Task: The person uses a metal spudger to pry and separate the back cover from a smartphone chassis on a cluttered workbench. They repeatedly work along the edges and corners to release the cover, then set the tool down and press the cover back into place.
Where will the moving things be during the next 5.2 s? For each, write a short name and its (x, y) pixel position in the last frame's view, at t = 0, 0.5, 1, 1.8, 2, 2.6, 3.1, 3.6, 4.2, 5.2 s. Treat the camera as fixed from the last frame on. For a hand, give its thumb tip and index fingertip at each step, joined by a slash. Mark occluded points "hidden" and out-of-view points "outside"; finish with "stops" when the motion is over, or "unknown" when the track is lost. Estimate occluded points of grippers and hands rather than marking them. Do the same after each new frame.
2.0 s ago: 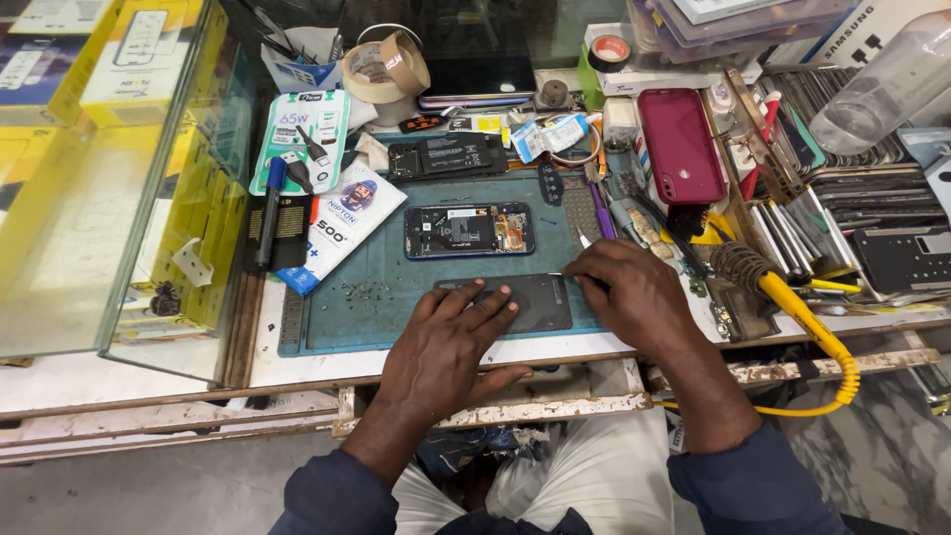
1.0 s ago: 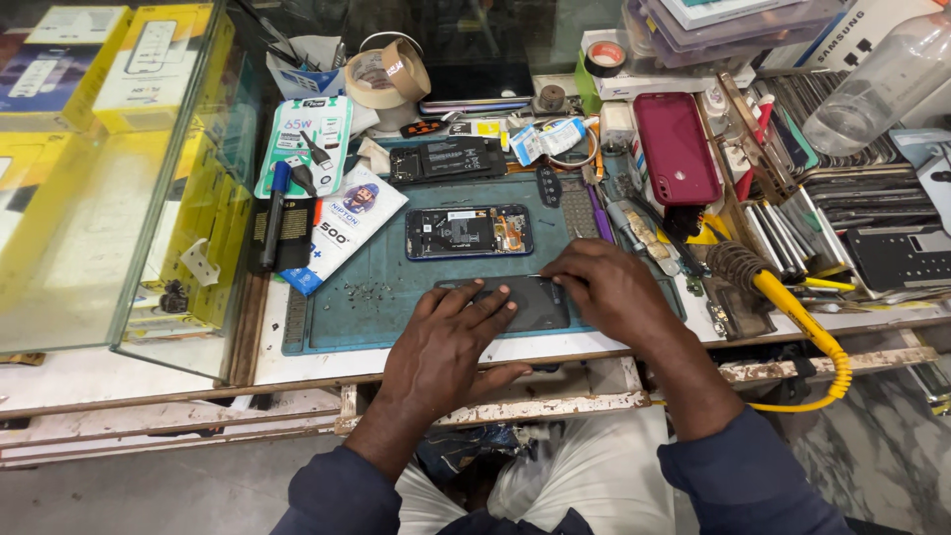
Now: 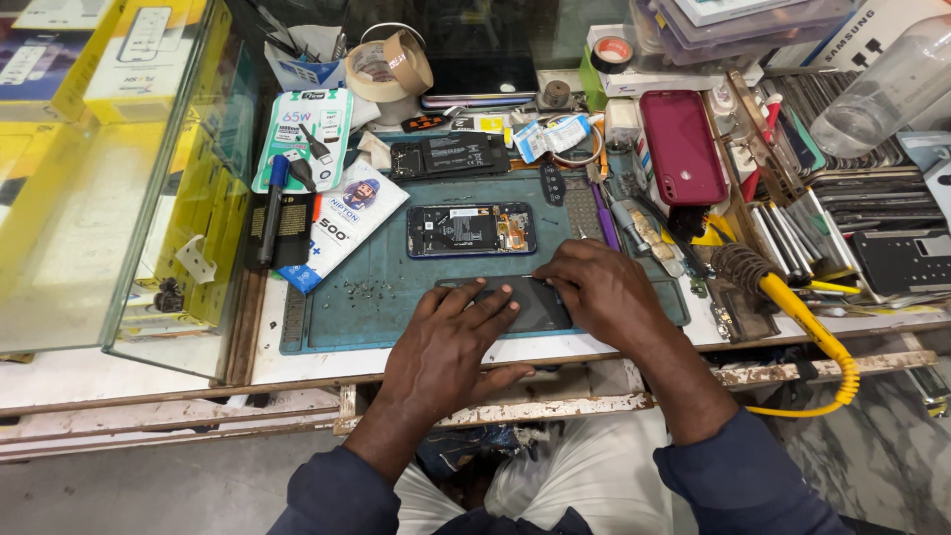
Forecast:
metal tweezers: (550, 279) (566, 280) (547, 281) (587, 268) (589, 269) (602, 263) (596, 268) (574, 303) (571, 295) (587, 289)
left hand: (526, 370)/(509, 306) (527, 369)/(510, 304) (527, 370)/(510, 305) (536, 287)/(530, 278) (534, 270)/(527, 273) (529, 273)/(533, 250) (487, 272)/(485, 266) (507, 262)/(499, 259) (436, 245)/(431, 246) (370, 284)/(366, 282)
right hand: (553, 284)/(542, 275) (565, 284)/(554, 274) (550, 284)/(540, 276) (574, 266)/(569, 253) (575, 266)/(572, 254) (588, 262)/(583, 250) (581, 264)/(576, 255) (535, 326)/(544, 293) (531, 319)/(547, 293) (586, 299)/(559, 268)

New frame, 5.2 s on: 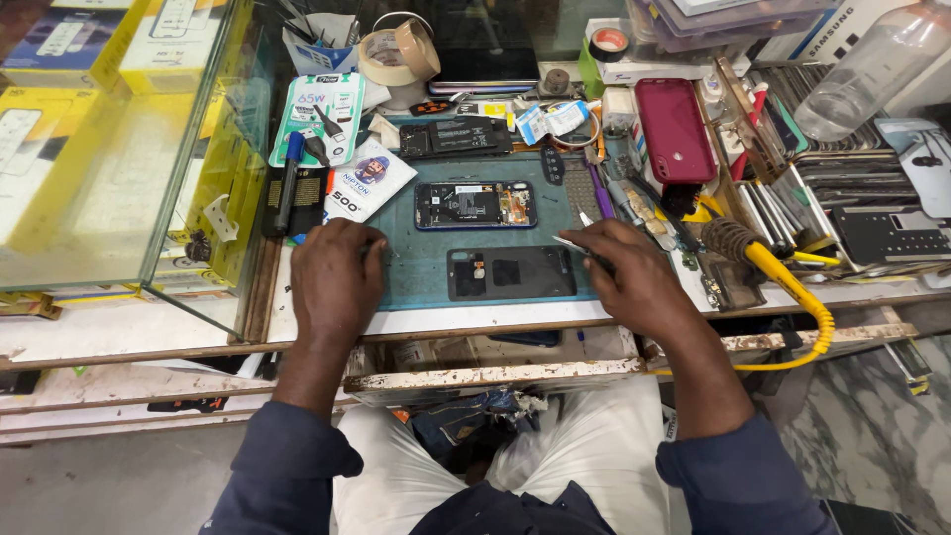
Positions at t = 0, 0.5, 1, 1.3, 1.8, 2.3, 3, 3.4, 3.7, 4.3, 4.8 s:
metal tweezers: (588, 253) (637, 254) (679, 289) (656, 308) (632, 310) (623, 319) stops
left hand: (383, 245)/(379, 244) (476, 293)/(467, 242) (559, 312)/(557, 260) (554, 310)/(554, 266) (559, 314)/(555, 263) (555, 335)/(559, 267) stops
right hand: (587, 263)/(563, 233) (640, 225)/(635, 200) (652, 275)/(659, 259) (628, 279)/(631, 250) (600, 294)/(605, 283) (595, 301)/(603, 293) stops

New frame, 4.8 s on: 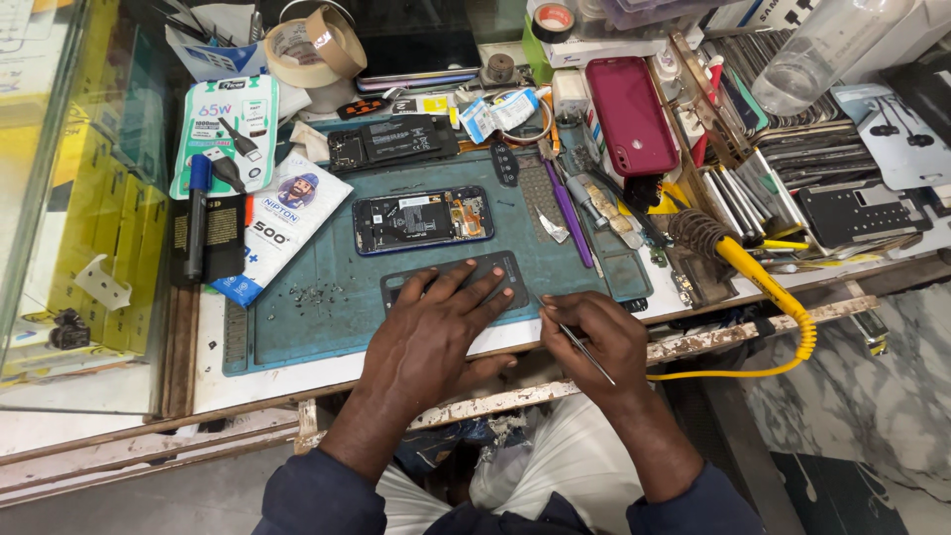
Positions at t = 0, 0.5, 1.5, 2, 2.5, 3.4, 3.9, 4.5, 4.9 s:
metal tweezers: (578, 345) (571, 346) (590, 336) (599, 325) (600, 328) (602, 329) (601, 327) (602, 327) (599, 320)
left hand: (510, 366)/(506, 293) (512, 363)/(509, 294) (519, 344)/(509, 291) (516, 273)/(515, 272) (524, 270)/(522, 264) (525, 273)/(510, 272) (526, 284)/(507, 273) (526, 287)/(531, 268) (518, 273)/(522, 278)
right hand: (545, 317)/(555, 315) (542, 319)/(551, 314) (556, 310)/(562, 304) (561, 300)/(570, 296) stops

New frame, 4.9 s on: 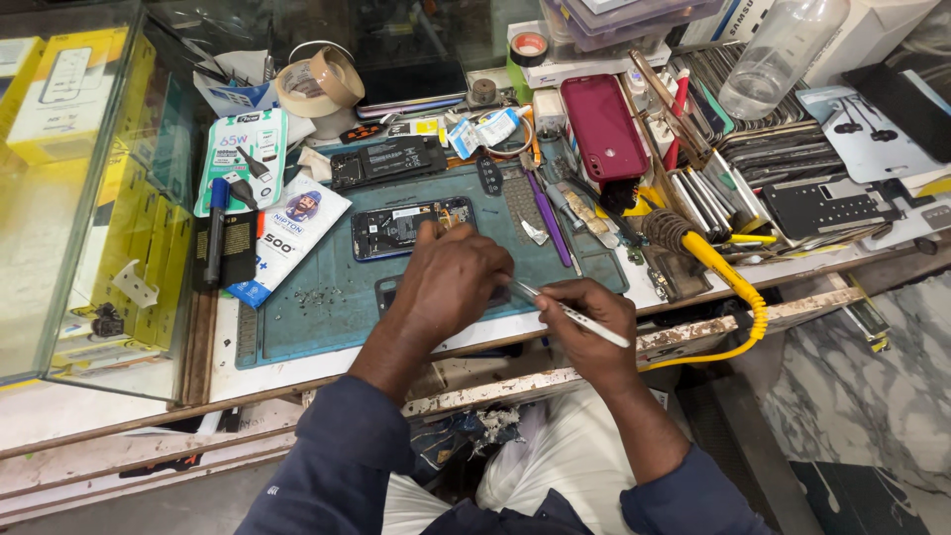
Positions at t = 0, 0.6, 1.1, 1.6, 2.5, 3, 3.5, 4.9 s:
metal tweezers: (576, 317) (570, 312) (567, 312) (566, 316) (576, 314) (567, 312) (563, 317) (582, 348)
left hand: (496, 274)/(501, 279) (489, 312)/(479, 288) (491, 313)/(485, 289) (490, 314)/(484, 289) (476, 284)/(489, 289) (344, 271)/(332, 248) (482, 316)/(474, 291) (441, 332)/(447, 335)
right hand: (542, 302)/(547, 293) (533, 297)/(538, 283) (533, 302)/(535, 293) (532, 300)/(533, 294) (544, 308)/(543, 299) (532, 302)/(534, 288) (529, 304)/(529, 293) (551, 346)/(549, 337)

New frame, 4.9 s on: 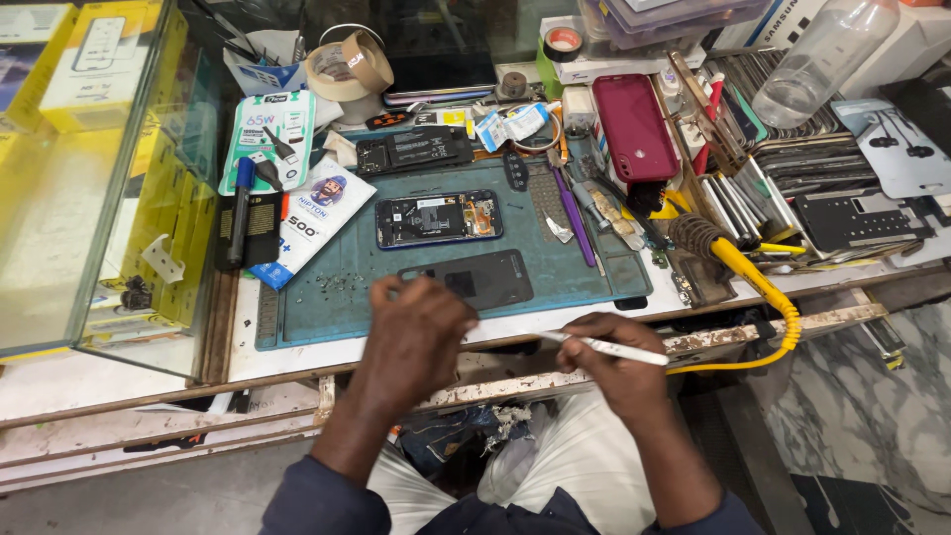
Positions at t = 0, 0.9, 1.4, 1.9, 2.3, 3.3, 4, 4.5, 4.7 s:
metal tweezers: (602, 346) (583, 284) (564, 288) (559, 288) (556, 287) (559, 289) (549, 291) (558, 285) (559, 284)
left hand: (463, 322)/(469, 326) (495, 298)/(482, 263) (493, 298)/(479, 268) (494, 298)/(478, 269) (496, 299)/(480, 268) (495, 298)/(482, 267) stops
right hand: (571, 343)/(569, 334) (574, 290)/(565, 273) (561, 292)/(555, 283) (555, 291)/(550, 283) (558, 292)/(549, 285) (558, 293)/(551, 285) (554, 295)/(539, 287) (552, 292)/(545, 280) (548, 288)/(543, 277)

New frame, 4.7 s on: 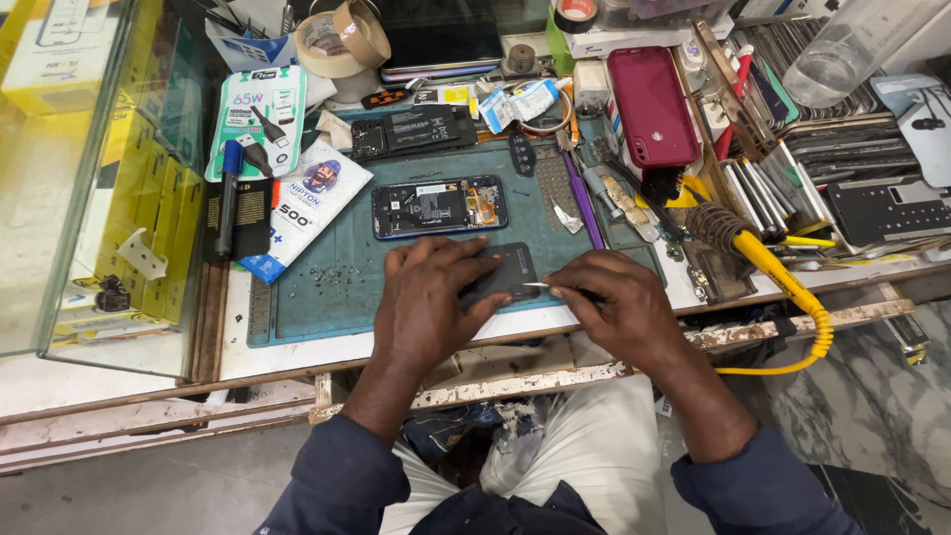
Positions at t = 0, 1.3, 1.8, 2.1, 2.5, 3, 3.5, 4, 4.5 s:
metal tweezers: (571, 287) (574, 295) (574, 297) (583, 290) (545, 290) (565, 292) (551, 296) stops
left hand: (506, 302)/(492, 262) (489, 292)/(479, 284) (487, 293)/(476, 284) (483, 291)/(475, 283) (496, 302)/(491, 288) (398, 255)/(389, 267) (477, 305)/(474, 289) stops
right hand: (558, 291)/(553, 279) (568, 303)/(562, 292) (567, 300)/(561, 292) (571, 294)/(569, 285) (528, 299)/(523, 286) (555, 301)/(546, 286) stops

